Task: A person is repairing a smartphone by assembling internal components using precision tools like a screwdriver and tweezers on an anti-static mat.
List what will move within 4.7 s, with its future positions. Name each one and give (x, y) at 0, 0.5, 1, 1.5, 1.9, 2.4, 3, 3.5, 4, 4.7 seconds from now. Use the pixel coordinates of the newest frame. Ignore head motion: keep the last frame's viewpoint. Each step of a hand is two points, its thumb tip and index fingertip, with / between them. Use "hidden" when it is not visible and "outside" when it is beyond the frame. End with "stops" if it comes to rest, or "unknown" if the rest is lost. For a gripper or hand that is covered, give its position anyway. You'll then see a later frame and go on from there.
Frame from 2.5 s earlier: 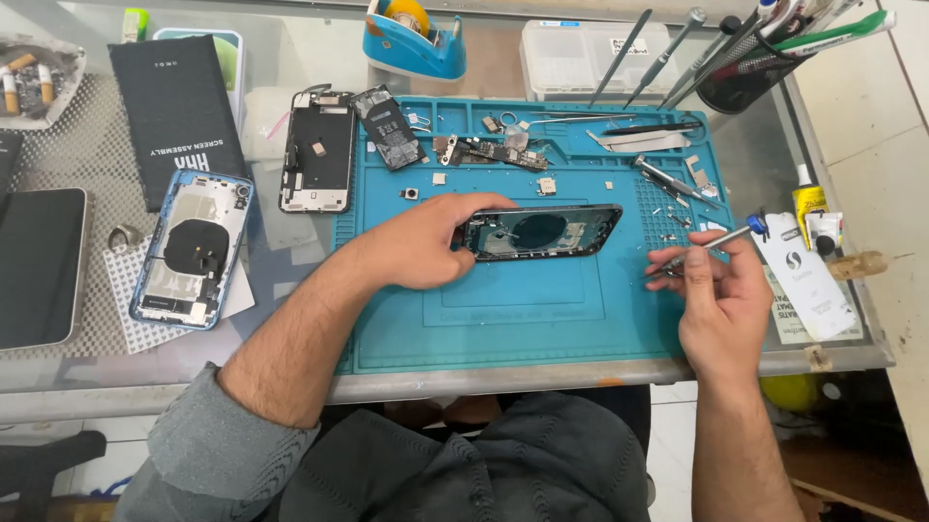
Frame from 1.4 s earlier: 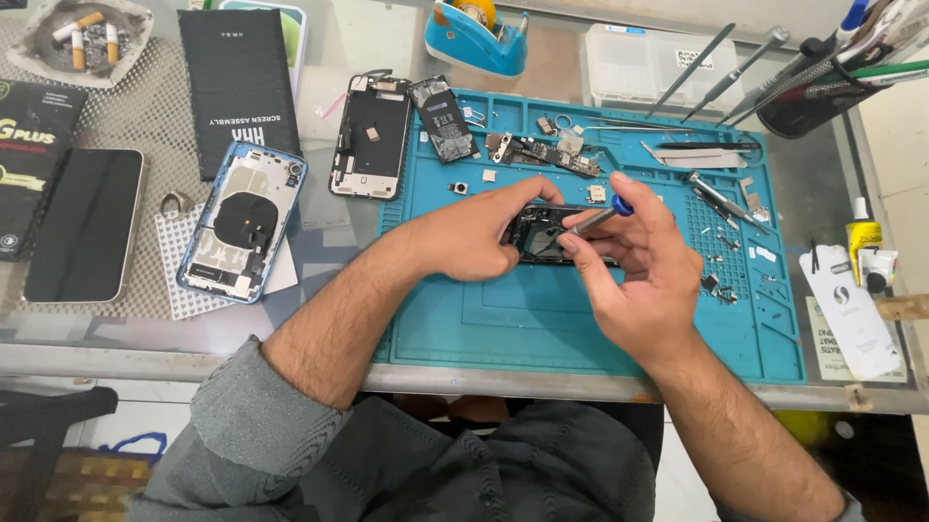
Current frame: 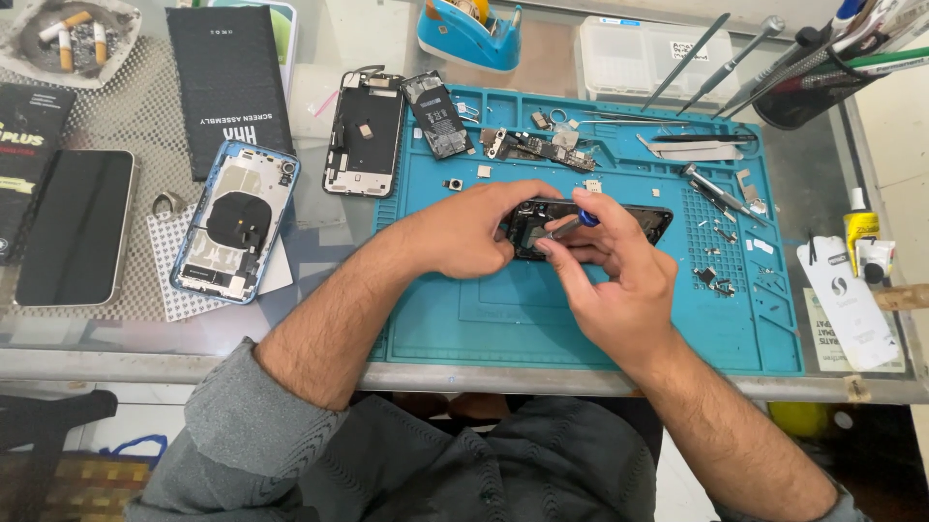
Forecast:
black phone housing: (584, 232) (571, 250) (560, 255) (530, 261) (521, 254) stops
blue-capped precision screwdriver: (566, 229) (726, 191) (609, 175) (533, 221) (523, 237) (516, 239) (505, 243) (510, 234) stops
left hand: (505, 242)/(566, 211) (501, 232)/(544, 200) (499, 242)/(537, 184) (482, 284)/(503, 201) (483, 280)/(503, 197) (478, 279)/(498, 201) stops
right hand: (544, 245)/(577, 195) (702, 192)/(826, 133) (588, 197)/(653, 118) (524, 240)/(544, 181) (509, 252)/(522, 200) (503, 254)/(512, 208) (489, 259)/(494, 220) (501, 254)/(503, 201) (507, 253)/(505, 203) (505, 256)/(512, 196)

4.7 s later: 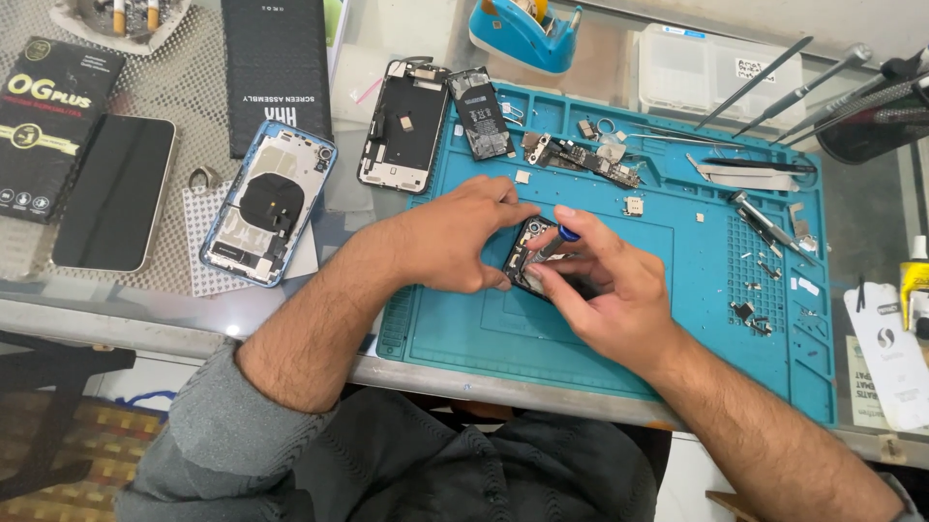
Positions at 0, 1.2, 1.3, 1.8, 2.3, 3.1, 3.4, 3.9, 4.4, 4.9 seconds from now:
black phone housing: (556, 268) (555, 268) (555, 268) (557, 269) (561, 268) (576, 275) stops
blue-capped precision screwdriver: (550, 248) (552, 245) (552, 245) (542, 256) (550, 246) (635, 202) (631, 203) (628, 195) (615, 187) (522, 143)
left hand: (509, 291)/(532, 211) (507, 289)/(530, 211) (508, 289)/(530, 212) (509, 289)/(531, 212) (509, 289)/(531, 211) (533, 264)/(529, 256) (529, 264)/(527, 261) (475, 191)/(471, 190) (471, 186)/(473, 182) (459, 142)/(461, 145)
right hand: (537, 269)/(554, 209) (540, 268)/(559, 207) (538, 268)/(557, 207) (534, 274)/(541, 220) (543, 265)/(557, 208) (604, 225)/(686, 151) (600, 228)/(683, 150) (597, 219)/(676, 141) (587, 208)/(642, 137) (509, 164)/(501, 146)

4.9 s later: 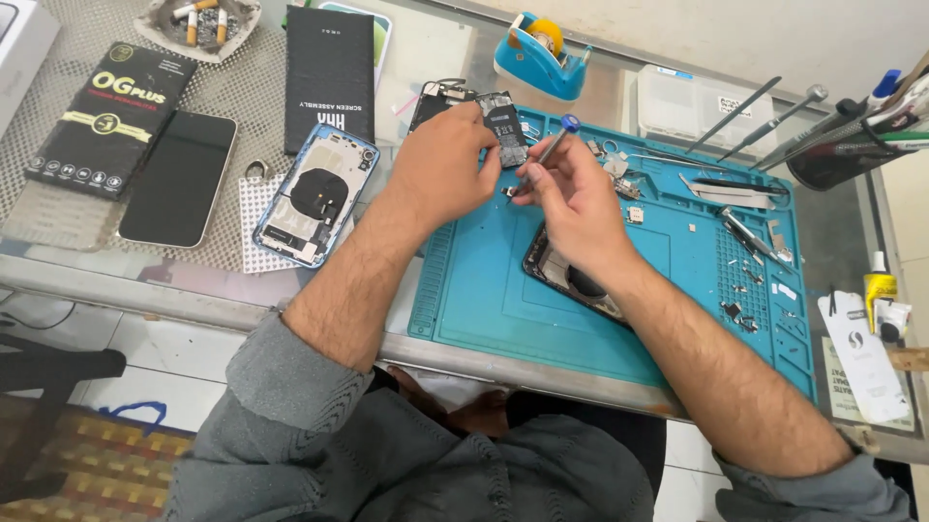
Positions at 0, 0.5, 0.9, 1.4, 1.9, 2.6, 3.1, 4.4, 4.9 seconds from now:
black phone housing: (578, 281) (578, 281) (578, 281) (588, 275) (585, 274) (597, 263) (609, 259) stops
blue-capped precision screwdriver: (549, 149) (529, 160) (544, 157) (667, 173) (685, 218) (670, 249) (733, 234) (594, 234) (592, 233)
left hand: (492, 148)/(492, 152) (489, 147)/(485, 150) (489, 145)/(487, 152) (549, 276)/(564, 203) (539, 293)/(568, 213) (551, 278)/(583, 219) (552, 261)/(587, 226) (537, 273)/(597, 228) (536, 272)/(592, 228)
right hand: (536, 167)/(530, 152) (522, 171)/(516, 159) (535, 168)/(534, 152) (660, 188)/(645, 181) (680, 234)/(663, 218) (672, 250)/(666, 244) (723, 241)/(704, 213) (569, 247)/(608, 207) (566, 245)/(603, 209)

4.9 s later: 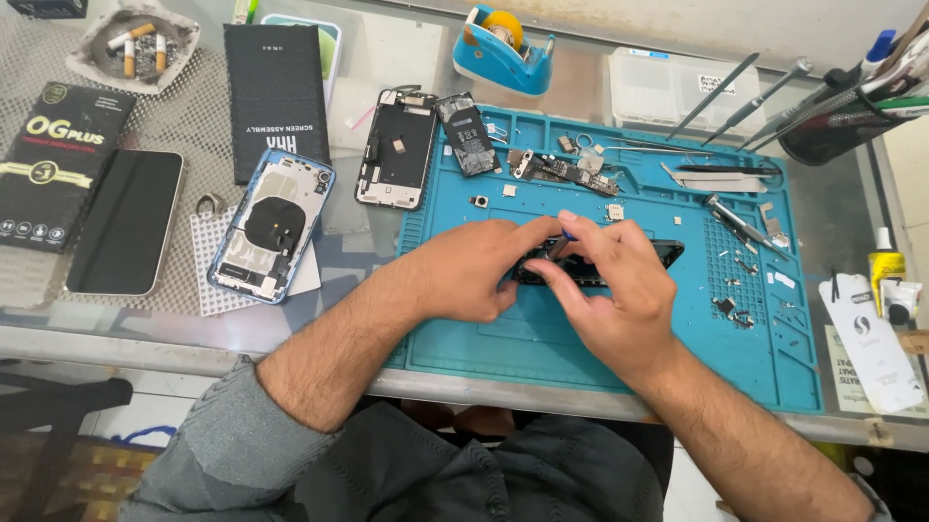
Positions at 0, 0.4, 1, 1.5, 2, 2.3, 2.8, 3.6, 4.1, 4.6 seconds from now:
left hand: (508, 287)/(563, 236) (509, 287)/(562, 238) (509, 289)/(561, 231) (514, 289)/(561, 232) (509, 284)/(558, 225) stops
right hand: (533, 259)/(565, 221) (530, 260)/(562, 220) (554, 246)/(568, 219) (555, 252)/(566, 218) (562, 250)/(570, 214) (562, 246)/(565, 210) (553, 250)/(563, 214) (558, 246)/(570, 212) (558, 246)/(563, 217) (568, 247)/(571, 215)

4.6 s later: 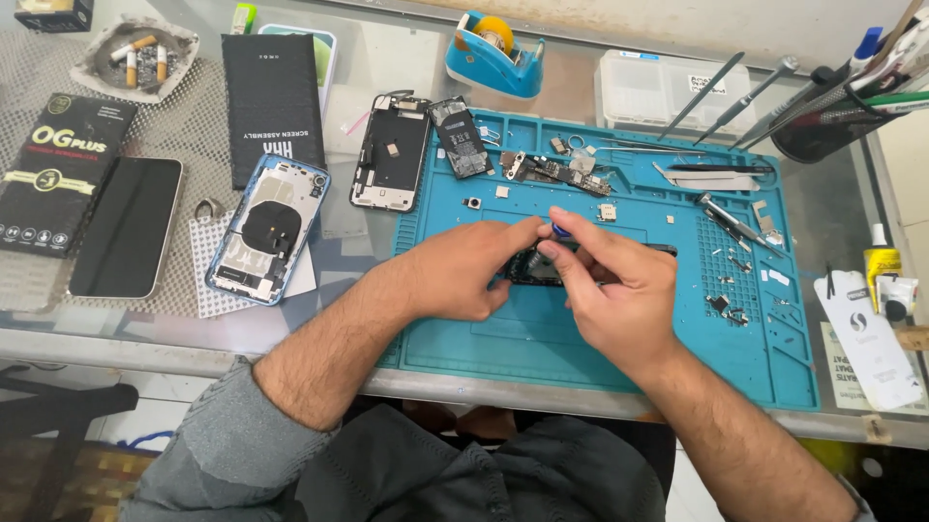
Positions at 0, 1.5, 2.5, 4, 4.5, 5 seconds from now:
blue-capped precision screwdriver: (553, 239) (546, 240) (540, 244) (545, 247) (647, 260) (767, 311)
left hand: (500, 283)/(548, 221) (504, 286)/(550, 227) (498, 282)/(551, 217) (500, 282)/(551, 226) (505, 289)/(541, 250) (505, 289)/(540, 242)
right hand: (556, 246)/(557, 214) (553, 249)/(549, 211) (536, 256)/(539, 218) (537, 255)/(544, 220) (642, 273)/(691, 212) (780, 311)/(779, 295)

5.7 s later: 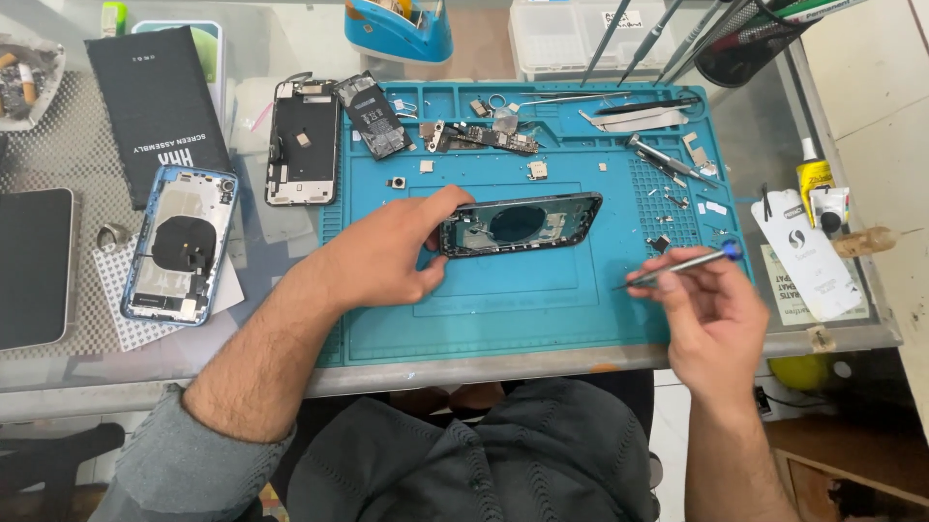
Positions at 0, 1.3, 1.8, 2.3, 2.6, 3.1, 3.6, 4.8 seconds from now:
blue-capped precision screwdriver: (682, 265) (696, 261) (715, 264) (718, 252) (706, 231) (611, 98) (602, 102) (602, 102)
black tweezers: (643, 106) (643, 106) (643, 106) (643, 106) (643, 106) hidden hidden (639, 68)
right hand: (660, 275)/(665, 258) (685, 264)/(691, 251) (700, 266)/(715, 255) (704, 259)/(715, 241) (689, 240)/(694, 223) (635, 100)/(618, 96) (617, 97)/(617, 80) (656, 79)/(651, 73)

